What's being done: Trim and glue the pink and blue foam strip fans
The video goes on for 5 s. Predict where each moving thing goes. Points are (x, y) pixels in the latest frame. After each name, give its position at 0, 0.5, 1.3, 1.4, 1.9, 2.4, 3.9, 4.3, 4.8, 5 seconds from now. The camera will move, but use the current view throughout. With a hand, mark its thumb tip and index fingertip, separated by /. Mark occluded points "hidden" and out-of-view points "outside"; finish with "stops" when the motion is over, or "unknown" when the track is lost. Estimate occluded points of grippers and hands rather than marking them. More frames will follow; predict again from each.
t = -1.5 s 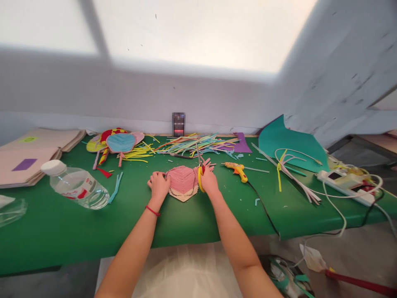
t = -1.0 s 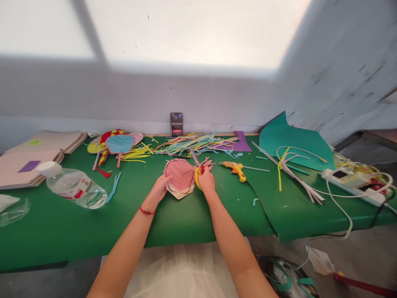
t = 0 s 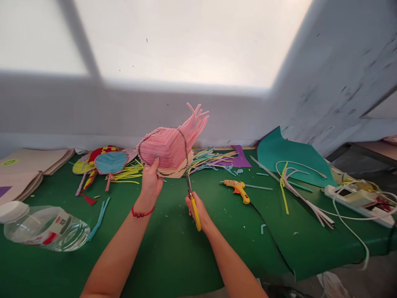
pink strip fan on cardboard backing: (164, 151) (174, 156) (176, 159) (176, 159) (176, 160) (177, 162) (179, 161) stops
scissors with yellow and red handles: (192, 199) (197, 195) (198, 195) stops
left hand: (159, 156)/(157, 150) (170, 159)/(168, 153) (173, 162)/(173, 158) (173, 163)/(174, 158) (175, 163)/(174, 158) (176, 164)/(174, 160) stops
right hand: (184, 198)/(188, 202) (190, 194)/(192, 199) (194, 191)/(191, 197) (194, 191)/(192, 197) (195, 191)/(193, 198) (195, 192)/(193, 200) stops

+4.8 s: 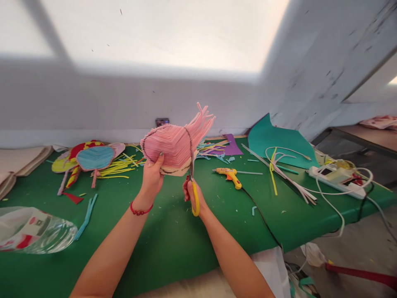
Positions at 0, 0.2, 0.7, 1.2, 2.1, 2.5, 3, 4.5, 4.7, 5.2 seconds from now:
pink strip fan on cardboard backing: (167, 148) (168, 148) (167, 149) (166, 149) (173, 151) (174, 152) (174, 153) (181, 156) (181, 154) (184, 157)
scissors with yellow and red handles: (192, 183) (193, 183) (193, 184) (193, 183) (196, 183) (196, 183) (196, 183) (202, 181) stops
left hand: (165, 153)/(164, 148) (166, 153)/(164, 148) (166, 153)/(163, 148) (165, 153)/(163, 148) (170, 155)/(168, 149) (170, 156)/(169, 149) (171, 156)/(170, 150) (177, 160)/(174, 154) (177, 159)/(174, 153) (180, 162)/(176, 155)
right hand: (189, 181)/(185, 188) (189, 181)/(185, 188) (188, 180)/(187, 188) (186, 181)/(187, 189) (191, 180)/(187, 186) (192, 179)/(188, 187) (190, 179)/(189, 189) (197, 176)/(195, 187) (198, 177)/(194, 186) (203, 176)/(195, 185)

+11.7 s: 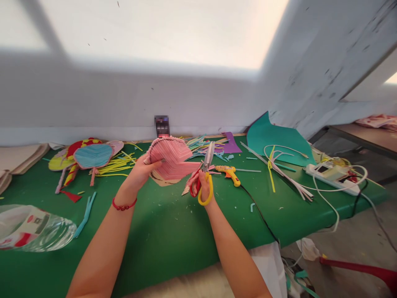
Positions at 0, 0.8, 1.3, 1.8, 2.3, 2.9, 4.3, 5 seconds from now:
pink strip fan on cardboard backing: (170, 161) (174, 168) (171, 179) (188, 164) (185, 164) (173, 154) (167, 152) (167, 153)
scissors with yellow and red handles: (205, 174) (209, 174) (206, 176) (217, 175) (216, 175) (214, 173) (194, 182) (193, 182)
left hand: (164, 162)/(165, 153) (171, 166)/(173, 156) (174, 171)/(176, 166) (165, 167)/(177, 163) (189, 172)/(184, 155) (182, 163)/(168, 149) (179, 160)/(165, 150) (179, 161)/(165, 151)
right hand: (201, 170)/(195, 181) (196, 173)/(199, 179) (188, 177)/(195, 178) (201, 170)/(207, 173) (199, 171)/(205, 174) (204, 168)/(199, 175) (189, 178)/(187, 186) (188, 178)/(188, 187)

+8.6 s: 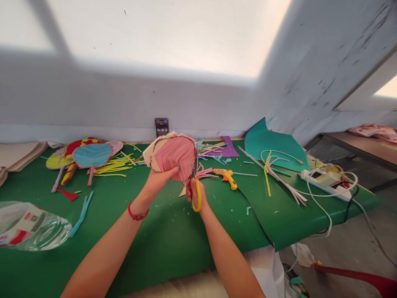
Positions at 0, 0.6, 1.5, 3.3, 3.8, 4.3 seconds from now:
left hand: (179, 166)/(170, 151) (178, 168)/(169, 150) (181, 171)/(172, 149) (175, 176)/(172, 153) unknown

